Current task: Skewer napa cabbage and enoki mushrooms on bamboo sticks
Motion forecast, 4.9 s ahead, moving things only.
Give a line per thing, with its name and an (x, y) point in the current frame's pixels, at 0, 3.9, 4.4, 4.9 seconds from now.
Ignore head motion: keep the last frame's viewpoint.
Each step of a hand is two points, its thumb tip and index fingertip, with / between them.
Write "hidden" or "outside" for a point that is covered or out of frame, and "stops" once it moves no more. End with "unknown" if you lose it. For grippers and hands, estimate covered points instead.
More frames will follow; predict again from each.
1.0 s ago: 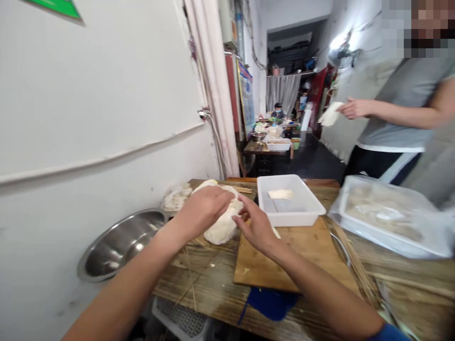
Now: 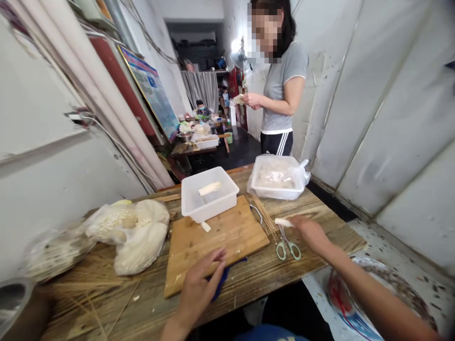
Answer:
thin strip of enoki mushrooms: (284, 223) hidden hidden (296, 217)
large enoki mushroom bundle: (139, 249) (143, 240) (148, 241) (152, 242)
clear plastic mushroom wrapper: (139, 252) (140, 241) (147, 240) (150, 248)
left hand: (223, 265)/(224, 251) (149, 254)/(156, 248) (141, 228)/(145, 229) (167, 227)/(150, 225)
right hand: (293, 228)/(288, 226) (135, 222)/(137, 217) (164, 230)/(168, 231) (162, 243)/(168, 239)

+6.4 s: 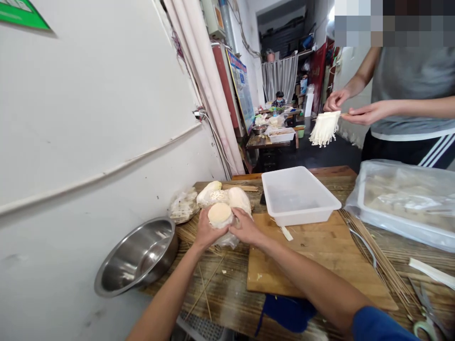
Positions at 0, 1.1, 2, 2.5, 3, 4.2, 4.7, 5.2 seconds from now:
large enoki mushroom bundle: (220, 218) (200, 184) (314, 256) (310, 253) (311, 250) stops
white plastic tray: (298, 195) (298, 195) (298, 195) (298, 195) (298, 195) (298, 195) (300, 193) (291, 161)
left hand: (227, 225)/(214, 206) (223, 190)/(189, 163) (337, 282)/(334, 249) (335, 275)/(330, 246) (336, 273)/(331, 245) outside (275, 202)/(274, 206) (268, 173)/(268, 176)
right hand: (230, 227)/(228, 209) (236, 265)/(234, 252) (428, 339)/(412, 292) (362, 306)/(347, 267) (358, 303)/(344, 263) (399, 302)/(396, 301) (345, 196)/(345, 204) (322, 183)/(321, 187)

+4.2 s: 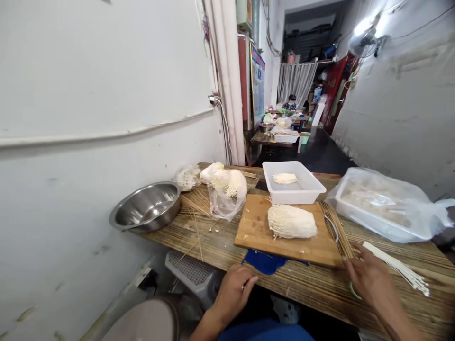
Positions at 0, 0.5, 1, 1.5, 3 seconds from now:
white plastic tray: (291, 182) (291, 181) (289, 152) (268, 137) (274, 167)
black cleaver: hidden (261, 180) (261, 180) (280, 174) (307, 215)
left hand: (255, 279)/(257, 288) (269, 183)/(268, 187) (268, 160)/(267, 163) (248, 152)/(248, 149) (304, 233)/(308, 216)
right hand: (343, 258)/(343, 262) (326, 187)/(325, 194) (311, 178)/(310, 181) (290, 188)/(292, 187) (326, 262)/(321, 246)

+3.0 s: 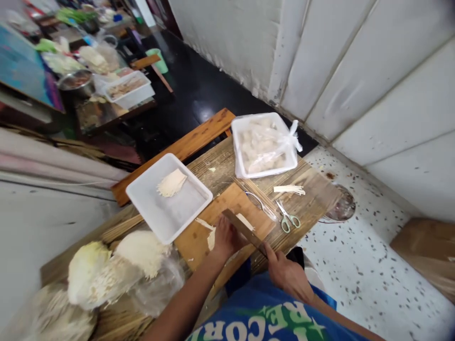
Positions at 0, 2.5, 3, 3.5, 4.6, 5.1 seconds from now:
large enoki mushroom bundle: (227, 234) (228, 233) (230, 234) (230, 235) (247, 233) (247, 233)
black cleaver: (240, 228) hidden hidden hidden (292, 199) (361, 213)
round enoki root end: hidden (256, 214) (256, 214) (256, 214) (261, 213) (286, 209)
left hand: (247, 237)/(240, 215) (248, 235)/(238, 219) (249, 234)/(239, 221) (251, 233)/(237, 217) (251, 214)/(260, 205) (275, 210)/(278, 213)

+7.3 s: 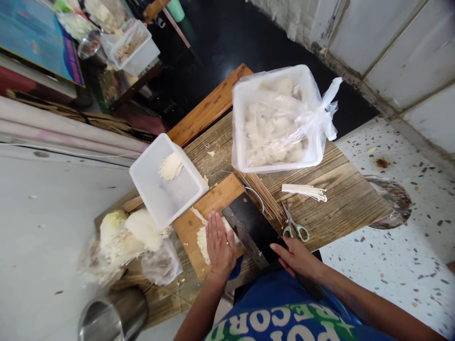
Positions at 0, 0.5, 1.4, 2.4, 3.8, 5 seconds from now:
black cleaver: (250, 228) (252, 230) (240, 223) (235, 228) (226, 198) (290, 225)
flat slice of enoki mushrooms: hidden hidden hidden hidden (205, 204) (216, 195)
left hand: (229, 232)/(219, 214) (229, 231)/(218, 215) (230, 230)/(216, 215) (228, 231)/(213, 217) (227, 196)/(212, 177) (214, 190)/(205, 173)
right hand: (270, 245)/(278, 255) (271, 246)/(279, 256) (258, 241)/(264, 251) (250, 247)/(257, 260) (236, 219)/(239, 229) (307, 255)/(319, 267)

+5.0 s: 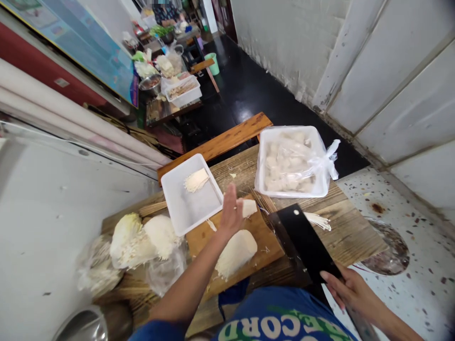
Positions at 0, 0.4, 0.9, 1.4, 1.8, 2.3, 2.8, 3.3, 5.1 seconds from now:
black cleaver: (302, 242) (266, 239) (266, 243) (266, 245) (266, 244) (260, 237) (254, 235) (254, 241) (277, 205)
left hand: (240, 203)/(235, 189) (242, 247)/(234, 229) (247, 246)/(239, 228) (247, 246)/(239, 228) (248, 245)/(240, 228) (248, 244)/(240, 227) (247, 244)/(238, 228) (247, 245)/(237, 229) (256, 202)/(247, 191)
right hand: (318, 267)/(327, 282) (281, 253)/(289, 272) (280, 255)/(289, 272) (281, 257)/(291, 276) (281, 257)/(291, 277) (273, 253)/(281, 270) (268, 253)/(277, 271) (266, 258)/(275, 273) (298, 228)/(299, 232)

